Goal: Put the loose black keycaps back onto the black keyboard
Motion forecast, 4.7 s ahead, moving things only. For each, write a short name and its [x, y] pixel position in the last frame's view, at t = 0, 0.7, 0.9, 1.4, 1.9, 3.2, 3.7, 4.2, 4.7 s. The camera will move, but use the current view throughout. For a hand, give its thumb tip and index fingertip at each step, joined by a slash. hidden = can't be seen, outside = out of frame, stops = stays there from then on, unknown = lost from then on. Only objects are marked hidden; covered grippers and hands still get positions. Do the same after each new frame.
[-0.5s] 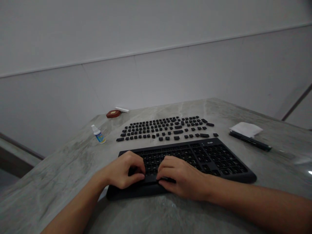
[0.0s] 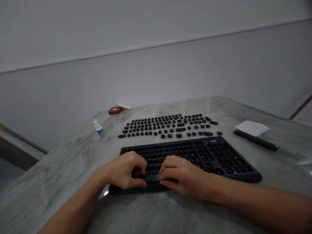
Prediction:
black keyboard: [184, 164] [184, 164] [184, 164] [184, 164] [184, 164] [177, 165] [169, 164] [170, 162] [170, 162]
left hand: [144, 187]/[141, 179] [142, 185]/[138, 179] [143, 186]/[138, 180] [144, 182]/[139, 181] [141, 178]/[140, 177] [161, 197]/[167, 148] [151, 190]/[160, 147] [160, 170]/[161, 146] [161, 169]/[161, 145]
right hand: [161, 181]/[161, 183] [163, 180]/[162, 183] [162, 180]/[162, 182] [162, 180]/[162, 184] [164, 191]/[166, 189] [209, 132]/[221, 137] [205, 136]/[212, 138] [159, 130]/[156, 130] [155, 133]/[153, 133]

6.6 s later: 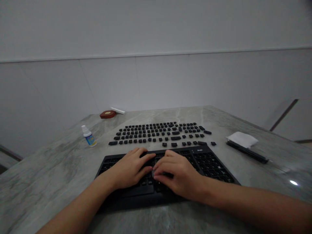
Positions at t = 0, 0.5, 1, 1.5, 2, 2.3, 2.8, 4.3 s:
small black keycap: [154, 173] [157, 188] stops
left hand: [151, 168]/[156, 158] [150, 190]/[158, 180] [154, 196]/[155, 189] [153, 195]/[155, 190] [155, 191]/[152, 191] [151, 186]/[152, 189] [155, 190]/[154, 189] [158, 193]/[154, 190]
right hand: [154, 174]/[155, 175] [162, 192]/[162, 196] [163, 192]/[161, 190] [165, 192]/[160, 192] [164, 192]/[161, 194] [164, 192]/[162, 194] [164, 192]/[163, 194] [170, 197]/[165, 202]

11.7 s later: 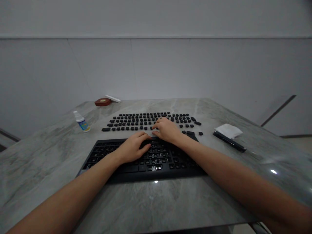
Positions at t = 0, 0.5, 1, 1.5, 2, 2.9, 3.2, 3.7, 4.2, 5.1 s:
small black keycap: [155, 132] [155, 132] [153, 153] [155, 155] [154, 159] [150, 161] stops
left hand: [150, 145]/[153, 142] [150, 146]/[153, 144] [150, 156]/[154, 154] [142, 185]/[155, 153] [141, 182]/[156, 151] [148, 166]/[147, 161] [148, 164]/[145, 162] [149, 166]/[146, 164] stops
right hand: [154, 131]/[153, 130] [154, 131]/[153, 132] [156, 158]/[154, 160] [157, 159]/[156, 159] [156, 161]/[155, 160] [151, 164]/[152, 166] [154, 164]/[152, 167] [155, 165]/[152, 167] [152, 163]/[152, 163] [156, 156]/[156, 159]

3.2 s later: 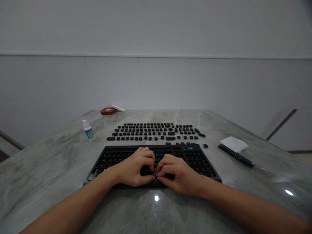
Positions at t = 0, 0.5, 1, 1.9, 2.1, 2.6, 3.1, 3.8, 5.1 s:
wider black keycap: [168, 144] [168, 144] [168, 144] [168, 144] [168, 144] [168, 143] [167, 143] [160, 166] [163, 173]
left hand: [153, 178]/[151, 175] [155, 180]/[151, 177] [156, 180]/[150, 176] [155, 180]/[150, 178] [154, 173]/[152, 174] [154, 171]/[152, 173] [154, 171]/[151, 173] [153, 172]/[153, 174] [156, 178]/[165, 178]
right hand: [160, 178]/[159, 181] [162, 179]/[158, 181] [158, 176]/[158, 176] [162, 169]/[162, 172] [170, 145]/[166, 145] [168, 140]/[167, 141] [166, 142]/[165, 143] [162, 168]/[162, 165] [167, 177]/[167, 180]

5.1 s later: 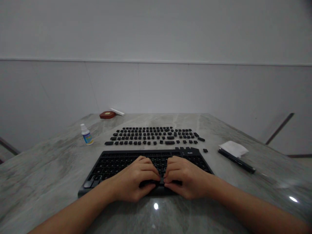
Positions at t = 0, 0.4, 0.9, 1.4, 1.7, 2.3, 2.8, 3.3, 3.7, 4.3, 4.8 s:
left hand: [154, 185]/[164, 186] [154, 186]/[163, 187] [154, 188]/[166, 187] [153, 189]/[165, 186] [153, 189]/[166, 183] [153, 190]/[164, 188] [156, 187]/[164, 190] [158, 186]/[160, 190] [157, 186]/[159, 190] [155, 190]/[161, 186] [154, 189]/[160, 183]
right hand: [166, 185]/[166, 188] [166, 184]/[166, 188] [167, 186]/[168, 189] [169, 184]/[169, 188] [169, 184]/[170, 188] [167, 185]/[168, 187] [167, 184]/[174, 191] [168, 187]/[175, 191] [170, 188]/[174, 192] [169, 181]/[173, 185] [180, 147]/[179, 148]

